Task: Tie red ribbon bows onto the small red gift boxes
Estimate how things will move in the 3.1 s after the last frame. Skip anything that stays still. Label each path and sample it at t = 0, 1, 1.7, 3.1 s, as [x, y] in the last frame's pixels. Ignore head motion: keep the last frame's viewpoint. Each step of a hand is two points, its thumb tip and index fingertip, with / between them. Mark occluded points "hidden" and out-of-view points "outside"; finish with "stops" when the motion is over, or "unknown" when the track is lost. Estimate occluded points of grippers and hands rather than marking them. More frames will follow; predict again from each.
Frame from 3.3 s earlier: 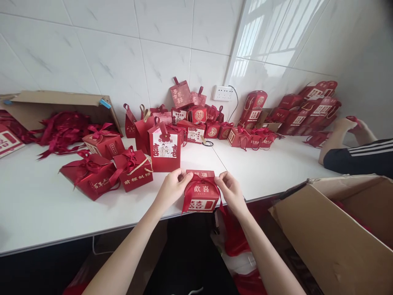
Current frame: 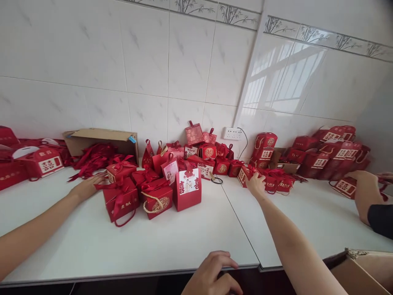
red gift box with white label and ribbon bow: [247, 175] [195, 230] [190, 230] [205, 259]
right hand: [246, 177]/[254, 174] [212, 263]/[217, 240] [205, 238]/[211, 257] [205, 291]/[203, 223]

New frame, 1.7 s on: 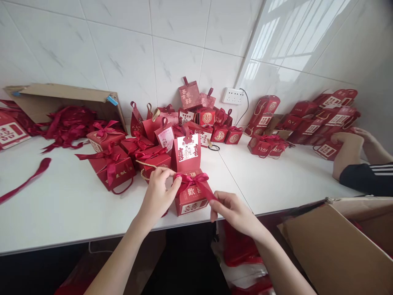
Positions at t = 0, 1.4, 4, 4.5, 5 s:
red gift box with white label and ribbon bow: [192, 193] [215, 220] hidden hidden hidden
red gift box with bow and red cord handle: [260, 147] [260, 147] [263, 143] [247, 150] [195, 190]
left hand: [180, 176]/[177, 178] [202, 198]/[200, 206] [323, 248]/[321, 232] [245, 212]/[247, 196] [184, 185]/[179, 175]
right hand: [210, 199]/[215, 214] [211, 239]/[207, 186] [266, 146]/[277, 141] [250, 148]/[267, 141] [221, 218]/[214, 205]

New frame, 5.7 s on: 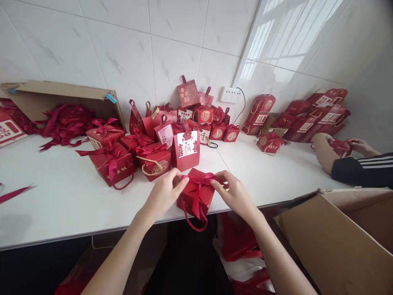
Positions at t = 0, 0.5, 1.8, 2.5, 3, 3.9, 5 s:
red gift box with bow and red cord handle: [196, 194] [192, 197] [196, 201] [197, 201] [197, 200] [201, 201] outside
left hand: [188, 178]/[182, 184] [180, 181]/[176, 189] [197, 187]/[197, 191] [198, 188]/[197, 191] [199, 187]/[197, 187] [190, 183]/[182, 195] [370, 233]/[369, 216]
right hand: [212, 181]/[214, 181] [204, 187]/[215, 205] [196, 218]/[189, 222] [224, 198]/[221, 211] [220, 196]/[227, 215] [225, 194]/[220, 191] outside

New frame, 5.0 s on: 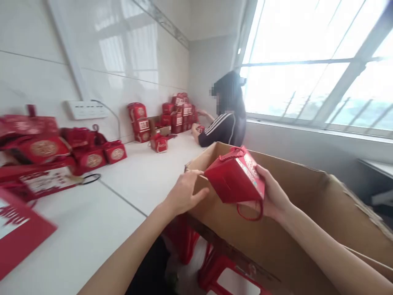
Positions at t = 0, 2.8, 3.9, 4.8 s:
red gift box with bow and gold rope handle: [160, 143] [134, 154] outside outside
left hand: [205, 187]/[203, 175] [83, 245]/[88, 249] unknown
right hand: [250, 168]/[237, 171] [102, 146]/[107, 142] outside outside

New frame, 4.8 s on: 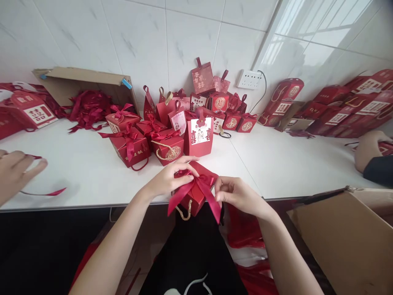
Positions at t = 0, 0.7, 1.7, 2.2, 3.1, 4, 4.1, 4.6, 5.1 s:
red gift box with bow and gold rope handle: [195, 189] [197, 182] [202, 184] [203, 184] [204, 188] [206, 185] [205, 185] [204, 186] [201, 188]
left hand: [193, 176]/[198, 179] [182, 170]/[180, 174] [203, 171]/[203, 174] [200, 170]/[194, 170] [192, 171]/[183, 181] [193, 174]/[190, 180] [193, 174]/[190, 179] [192, 172]/[188, 179] [195, 167]/[189, 175]
right hand: [213, 192]/[218, 198] [204, 181]/[206, 177] [216, 171]/[220, 183] [221, 172]/[222, 183] [220, 177]/[225, 188] [223, 177]/[231, 190] [224, 177]/[231, 191] [222, 178]/[221, 180] [198, 183]/[194, 185]

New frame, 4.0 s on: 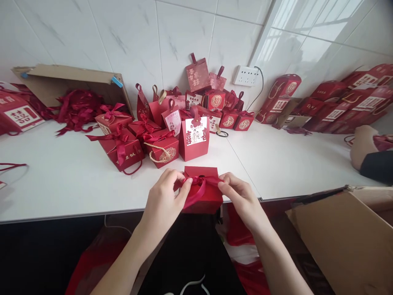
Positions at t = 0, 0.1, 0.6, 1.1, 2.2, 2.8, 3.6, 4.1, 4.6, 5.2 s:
red gift box with bow and gold rope handle: [201, 190] [200, 190] [199, 192] [196, 193] [198, 192] [202, 194] [203, 194] [202, 198] [203, 199] [203, 193]
left hand: [188, 178]/[185, 185] [187, 178]/[185, 184] [186, 176]/[183, 184] [189, 171]/[184, 179] [189, 174]/[181, 183] [200, 183]/[201, 183] [201, 181]/[203, 183] [189, 177]/[181, 187] [189, 178]/[179, 191] [185, 178]/[177, 195]
right hand: [220, 181]/[228, 194] [220, 181]/[228, 195] [218, 183]/[217, 184] [193, 188]/[188, 190] [194, 216]/[194, 198] [197, 218]/[189, 220] [216, 224]/[216, 223] [217, 179]/[227, 195] [214, 183]/[221, 196] [221, 176]/[223, 190]

